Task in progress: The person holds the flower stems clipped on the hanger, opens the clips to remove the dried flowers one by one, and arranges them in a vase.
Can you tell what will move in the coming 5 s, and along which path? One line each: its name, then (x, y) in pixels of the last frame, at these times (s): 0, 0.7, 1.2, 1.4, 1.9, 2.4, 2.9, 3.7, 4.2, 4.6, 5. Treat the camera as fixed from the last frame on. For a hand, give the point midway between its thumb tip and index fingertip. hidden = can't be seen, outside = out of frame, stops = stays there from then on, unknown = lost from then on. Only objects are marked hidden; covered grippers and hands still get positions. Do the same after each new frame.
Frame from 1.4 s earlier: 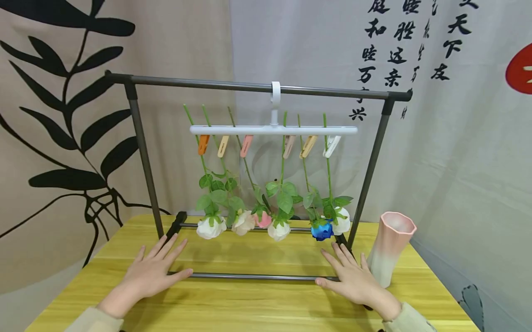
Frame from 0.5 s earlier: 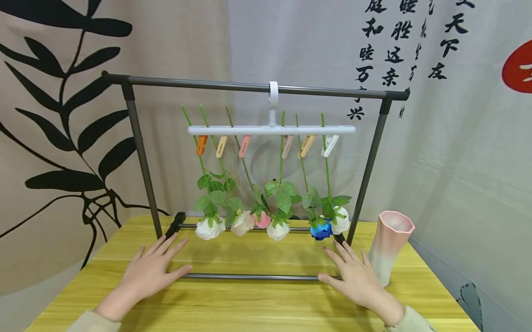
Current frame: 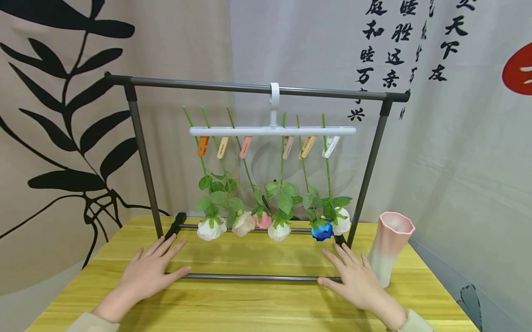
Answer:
left hand: (185, 253) (185, 252) (183, 248) (183, 244) (181, 224) (182, 199) (188, 174) (194, 160) (198, 161) (201, 159) (203, 163)
right hand: (314, 262) (315, 264) (312, 263) (309, 260) (278, 238) (242, 203) (209, 174) (199, 149) stops

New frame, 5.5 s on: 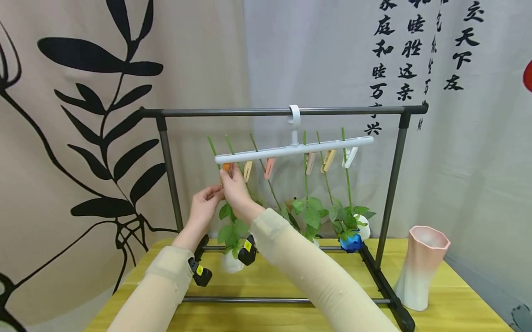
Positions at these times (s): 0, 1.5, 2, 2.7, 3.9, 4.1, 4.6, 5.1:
white rose with leafy stem: (230, 227) (217, 230) (215, 233) (208, 247) (228, 273) (230, 277) (238, 280) (244, 283)
orange clip: (226, 168) (218, 176) (243, 152) stops
left hand: (221, 188) (208, 198) (203, 201) (202, 212) (233, 237) (238, 243) (246, 253) (254, 256)
right hand: (223, 163) (218, 163) (210, 173) (212, 199) (235, 219) (240, 224) (248, 234) (253, 244)

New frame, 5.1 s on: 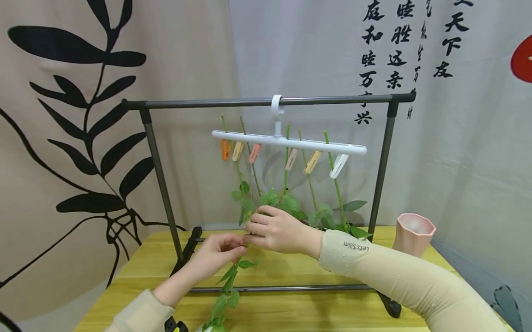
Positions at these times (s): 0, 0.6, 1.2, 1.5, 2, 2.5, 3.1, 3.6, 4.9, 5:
white rose with leafy stem: (233, 275) (243, 255) (255, 210) (263, 195) (302, 152) (363, 116) (387, 118) (402, 130) (396, 164) (393, 165)
left hand: (243, 248) (224, 219) (218, 190) (223, 175) (225, 164) (231, 159) stops
right hand: (241, 237) (262, 221) (316, 179) (339, 164) (373, 149) (396, 147) (400, 163) (405, 174) (406, 204) (406, 205)

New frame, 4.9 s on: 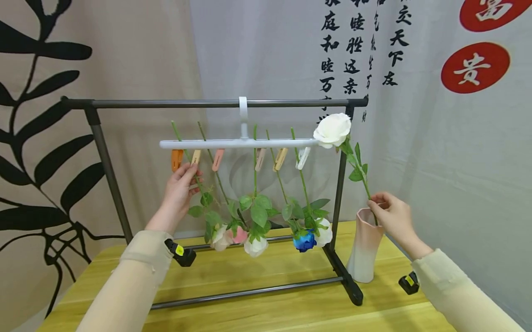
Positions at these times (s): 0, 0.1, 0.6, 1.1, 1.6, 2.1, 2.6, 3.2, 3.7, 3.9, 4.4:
white rose with leafy stem: (353, 164) (351, 164) (356, 168) (347, 185) (349, 194) stops
pale pink rose with leafy stem: (209, 207) (209, 206) (211, 207) (215, 207) (217, 207) (214, 207) (207, 207) (202, 208) (201, 210) (197, 212) (194, 213)
cream clip: (195, 159) (195, 159) (195, 159) (195, 159) (195, 159) (195, 159) (195, 159) (195, 159) (195, 159) (195, 159) (176, 161)
left hand: (195, 165) (195, 165) (195, 167) (197, 167) (199, 167) (197, 167) (193, 168) (194, 177) (192, 179) (190, 178) (187, 178)
right hand: (364, 200) (363, 201) (365, 210) (364, 215) (365, 214) (367, 198) (335, 191) (241, 184) (195, 162) (191, 160) (186, 150)

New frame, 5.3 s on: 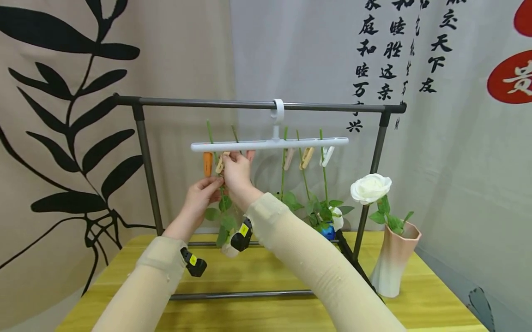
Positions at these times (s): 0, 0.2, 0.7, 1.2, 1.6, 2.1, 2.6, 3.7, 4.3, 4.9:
pale pink rose with leafy stem: (225, 211) (223, 213) (217, 221) (216, 237) (215, 239) (214, 240) (208, 243) (223, 256) (227, 263) (241, 252)
left hand: (219, 179) (218, 181) (217, 194) (216, 211) (215, 216) (213, 215) (211, 213) (230, 224) (237, 230) (235, 219)
right hand: (220, 151) (220, 152) (220, 152) (219, 152) (219, 150) (214, 156) (223, 176) (233, 209) (234, 218) (256, 209)

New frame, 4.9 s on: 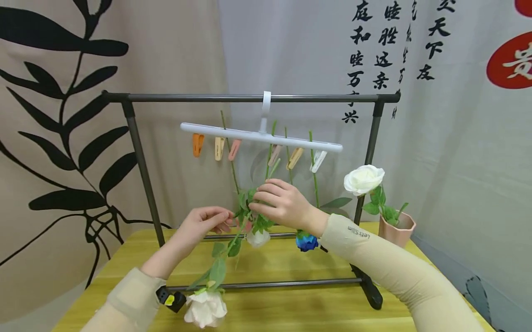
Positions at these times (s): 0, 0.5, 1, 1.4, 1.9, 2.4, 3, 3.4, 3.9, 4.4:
pale pink rose with leafy stem: (232, 246) (225, 212) (262, 127) (348, 74) (409, 76) (414, 126) (412, 151) (406, 166) (401, 170) (397, 187)
left hand: (227, 214) (219, 173) (229, 162) stops
right hand: (247, 204) (272, 171) (318, 134) (363, 125) (393, 142) (400, 171) (401, 192) (398, 207) (396, 212) (396, 213)

